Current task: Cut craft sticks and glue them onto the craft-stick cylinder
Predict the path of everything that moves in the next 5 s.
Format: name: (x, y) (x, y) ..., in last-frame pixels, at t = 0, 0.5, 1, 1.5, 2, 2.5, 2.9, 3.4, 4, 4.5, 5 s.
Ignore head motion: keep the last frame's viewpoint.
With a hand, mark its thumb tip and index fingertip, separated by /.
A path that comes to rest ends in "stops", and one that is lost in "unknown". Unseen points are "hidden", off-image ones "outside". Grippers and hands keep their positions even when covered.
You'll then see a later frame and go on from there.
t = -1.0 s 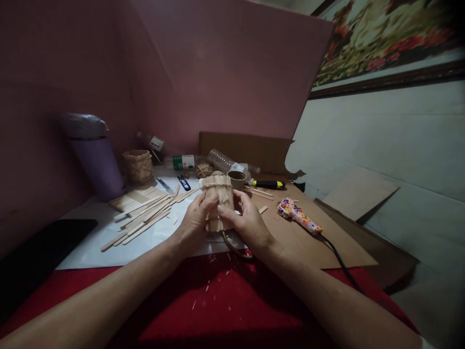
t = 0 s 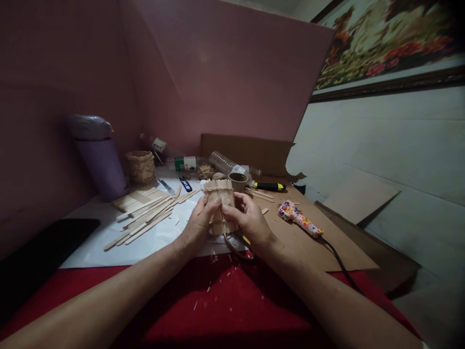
left hand: (218, 197)/(222, 194) (220, 195)/(225, 195) (217, 193)/(226, 195) (219, 197)/(223, 193) (219, 196)/(222, 194) (219, 196)/(222, 194) (219, 195)/(223, 194) (221, 197)/(224, 194) (219, 196)/(221, 194) (225, 196)/(223, 193) (227, 201)/(225, 194)
right hand: (222, 205)/(226, 195) (222, 205)/(226, 195) (221, 205)/(226, 194) (223, 202)/(226, 194) (225, 200)/(225, 194) (224, 202)/(225, 194) (221, 207)/(226, 194) (221, 209)/(226, 194) (225, 201)/(225, 193) (233, 198)/(232, 191) (231, 209)/(224, 205)

